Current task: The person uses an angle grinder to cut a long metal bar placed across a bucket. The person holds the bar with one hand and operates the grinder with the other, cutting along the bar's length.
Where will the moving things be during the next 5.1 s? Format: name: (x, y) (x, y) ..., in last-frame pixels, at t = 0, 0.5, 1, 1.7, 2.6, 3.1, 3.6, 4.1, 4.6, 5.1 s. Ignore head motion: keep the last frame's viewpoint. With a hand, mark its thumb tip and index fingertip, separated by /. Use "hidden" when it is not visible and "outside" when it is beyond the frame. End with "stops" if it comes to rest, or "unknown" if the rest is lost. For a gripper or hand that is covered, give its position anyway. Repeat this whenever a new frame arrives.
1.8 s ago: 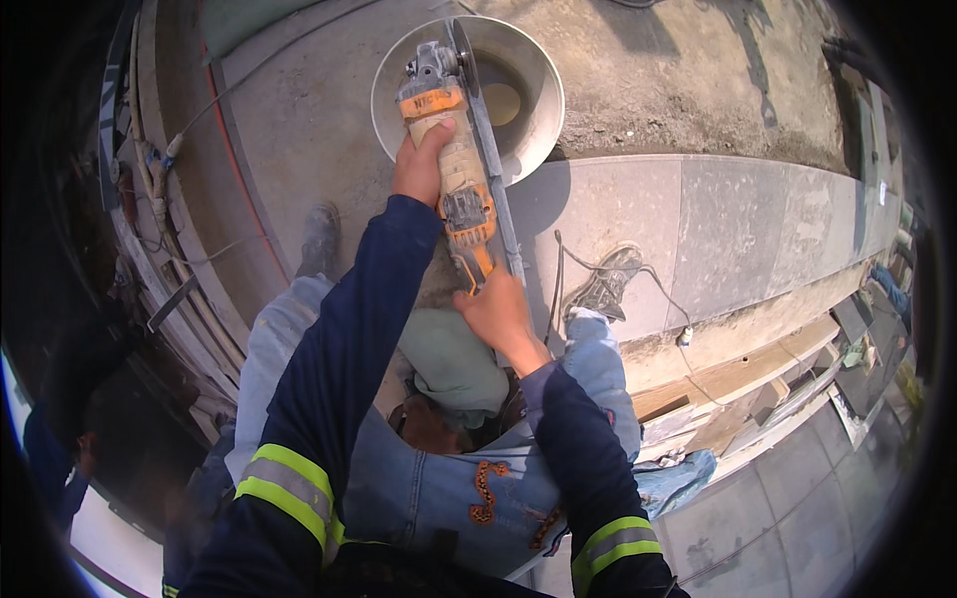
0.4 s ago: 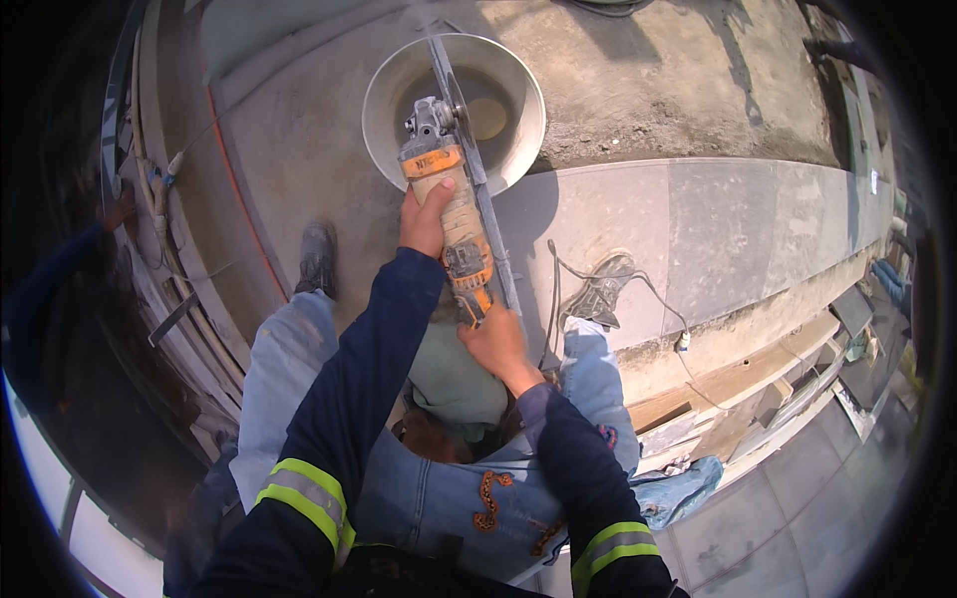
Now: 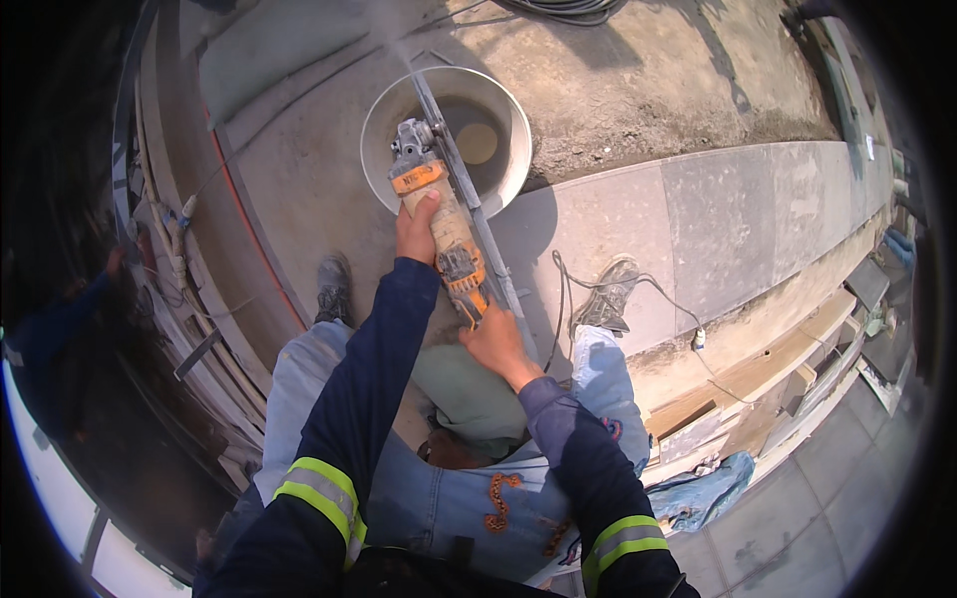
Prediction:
orange angle grinder: (446, 224) (436, 206) (432, 192) (427, 176) (430, 187) (411, 191) (404, 180) (427, 185) (440, 199) (449, 219)
left hand: (431, 194)/(433, 185) (419, 175)/(426, 170) (415, 162)/(423, 158) (412, 149)/(421, 145) (415, 161)/(422, 155) (390, 156)/(410, 159) (382, 147)/(403, 152) (412, 157)/(418, 153) (421, 169)/(423, 162) (437, 189)/(437, 182)
right hand: (464, 329)/(487, 298) (455, 315)/(478, 286) (450, 303)/(472, 277) (448, 294)/(468, 271) (452, 303)/(471, 279) (449, 303)/(467, 267) (436, 294)/(451, 271) (448, 302)/(469, 277) (459, 315)/(479, 285) (470, 330)/(488, 303)

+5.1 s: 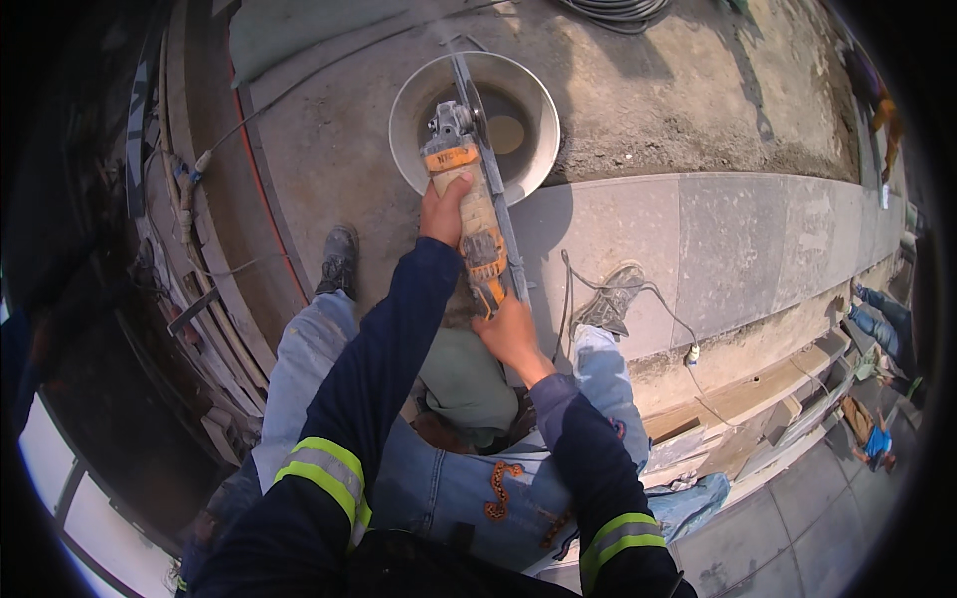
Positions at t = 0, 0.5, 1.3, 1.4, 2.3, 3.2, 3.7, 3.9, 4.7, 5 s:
orange angle grinder: (471, 206) (475, 210) (462, 185) (461, 182) (454, 165) (449, 152) (455, 166) (456, 163) (451, 151) (447, 146)
left hand: (464, 176)/(465, 168) (467, 179)/(466, 170) (448, 154)/(451, 150) (447, 150)/(450, 146) (446, 135)/(449, 131) (441, 123)/(447, 122) (449, 135)/(453, 133) (447, 132)/(453, 131) (443, 121)/(450, 121) (439, 115)/(448, 116)
right hand: (477, 318)/(498, 293) (480, 320)/(498, 295) (468, 302)/(490, 278) (468, 299)/(489, 276) (461, 284)/(483, 262) (458, 274)/(480, 252) (461, 285)/(482, 264) (461, 283)/(483, 263) (458, 272)/(478, 252) (455, 266)/(477, 245)

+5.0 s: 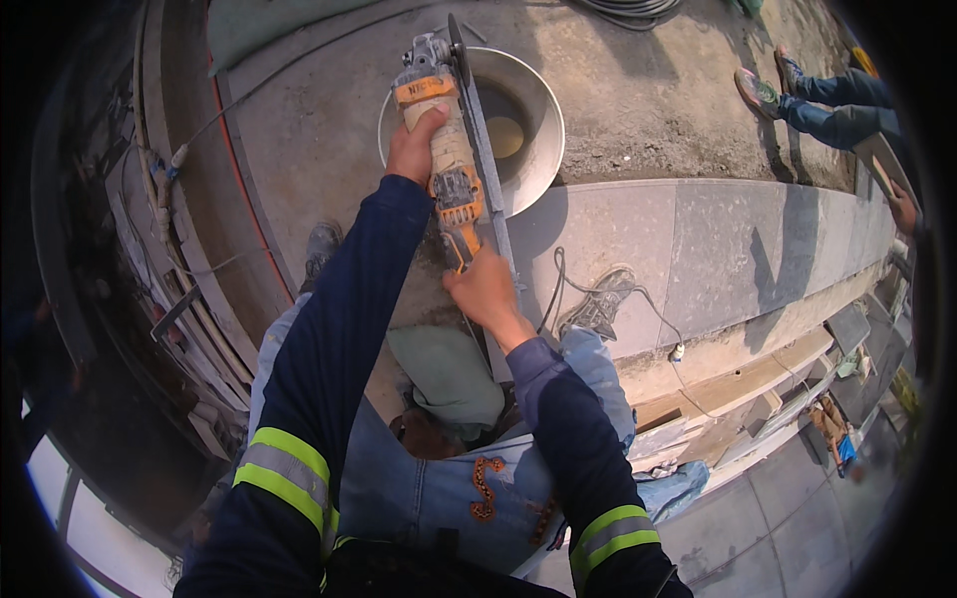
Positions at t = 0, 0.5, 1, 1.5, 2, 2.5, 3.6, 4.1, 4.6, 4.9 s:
orange angle grinder: (446, 142) (452, 158) (453, 164) (449, 155) (446, 144) (446, 143) (446, 147) (445, 136) (446, 137) (450, 146)
left hand: (439, 109)/(447, 110) (447, 128)/(453, 124) (449, 134)/(453, 131) (443, 123)/(449, 121) (440, 112)/(448, 112) (440, 109)/(448, 109) (442, 115)/(449, 116) (441, 105)/(448, 106) (443, 105)/(449, 106) (445, 114)/(450, 114)
right hand: (451, 271)/(474, 248) (455, 285)/(478, 260) (457, 293)/(477, 269) (453, 282)/(475, 260) (451, 274)/(472, 253) (451, 271)/(474, 248) (453, 276)/(475, 257) (450, 267)/(473, 246) (450, 266)/(475, 244) (452, 275)/(477, 252)

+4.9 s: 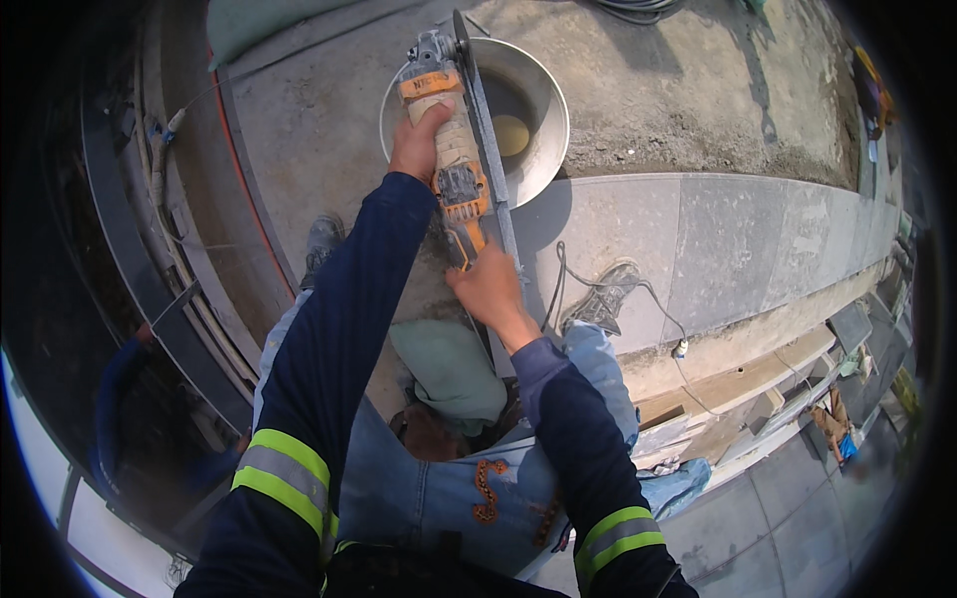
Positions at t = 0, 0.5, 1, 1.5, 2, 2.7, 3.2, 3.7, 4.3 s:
orange angle grinder: (452, 138) (456, 154) (460, 166) (456, 158) (453, 150) (451, 142) (449, 135) (451, 138) (458, 157)
left hand: (446, 105)/(452, 105) (448, 121)/(455, 121) (454, 134)/(459, 133) (452, 127)/(457, 127) (447, 117)/(453, 118) (447, 109)/(453, 109) (440, 101)/(451, 105) (446, 105)/(451, 106) (448, 123)/(455, 126)
right hand: (454, 269)/(479, 246) (458, 284)/(480, 262) (461, 296)/(485, 274) (460, 291)/(483, 271) (458, 281)/(479, 261) (457, 274)/(479, 253) (456, 268)/(479, 245) (456, 269)/(480, 246) (460, 289)/(484, 264)

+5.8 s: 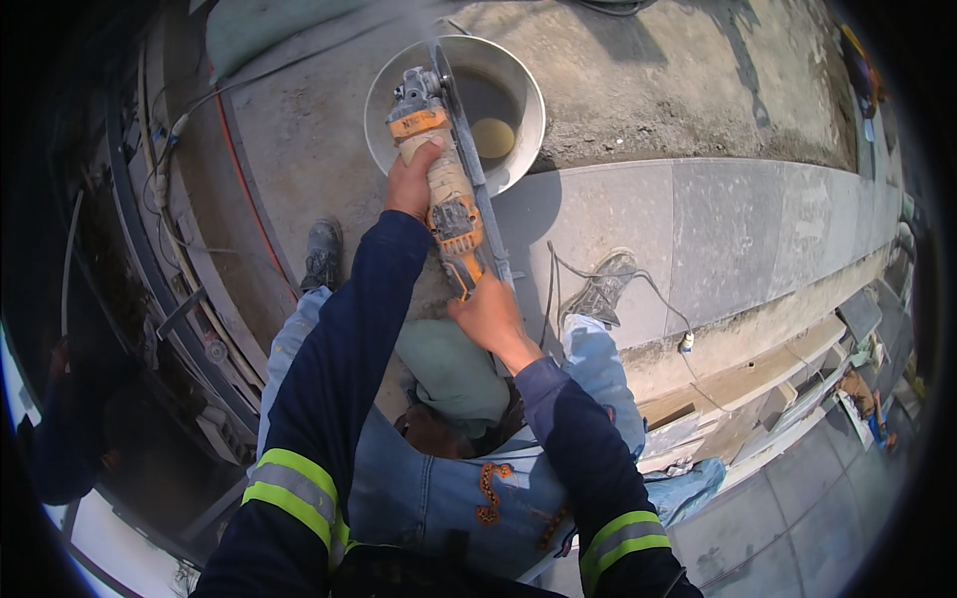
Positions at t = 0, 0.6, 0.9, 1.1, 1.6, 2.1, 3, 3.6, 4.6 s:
orange angle grinder: (444, 175) (437, 162) (434, 156) (433, 151) (433, 148) (439, 168) (450, 195) (446, 181) (440, 156)
left hand: (429, 139)/(438, 140) (430, 129)/(437, 130) (426, 123)/(433, 124) (425, 120)/(432, 121) (423, 116)/(432, 120) (426, 134)/(435, 136) (443, 161)/(445, 157) (440, 148)/(442, 145) (431, 124)/(435, 121)
right hand: (455, 303)/(475, 283) (449, 291)/(471, 268) (446, 286)/(468, 263) (445, 281)/(467, 258) (445, 276)/(466, 253) (449, 295)/(470, 274) (458, 312)/(477, 288) (455, 300)/(475, 276) (448, 279)/(469, 258)

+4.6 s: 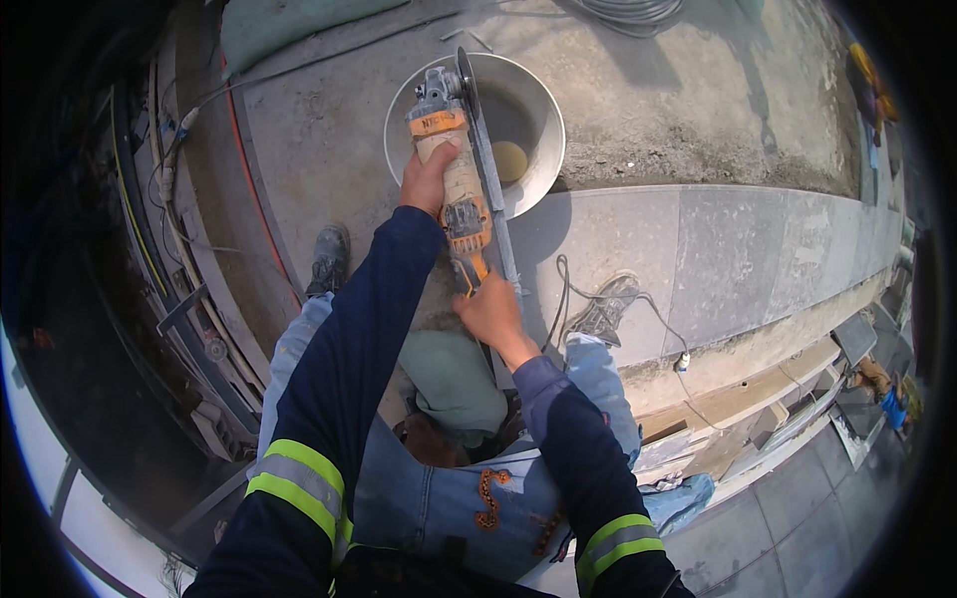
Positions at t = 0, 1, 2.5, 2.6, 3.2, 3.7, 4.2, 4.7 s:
orange angle grinder: (458, 175) (463, 198) (461, 201) (461, 201) (458, 184) (456, 178) (457, 176) (463, 198)
left hand: (452, 143)/(454, 139) (459, 167)/(460, 161) (457, 169)/(459, 164) (457, 169)/(459, 164) (455, 153)/(457, 151) (452, 145)/(455, 143) (452, 144)/(455, 141) (457, 164)/(458, 160)
right hand: (459, 297)/(479, 277) (463, 317)/(481, 294) (462, 322)/(482, 302) (462, 322)/(482, 302) (462, 308)/(479, 288) (458, 301)/(478, 280) (458, 300)/(478, 278) (463, 317)/(482, 293)

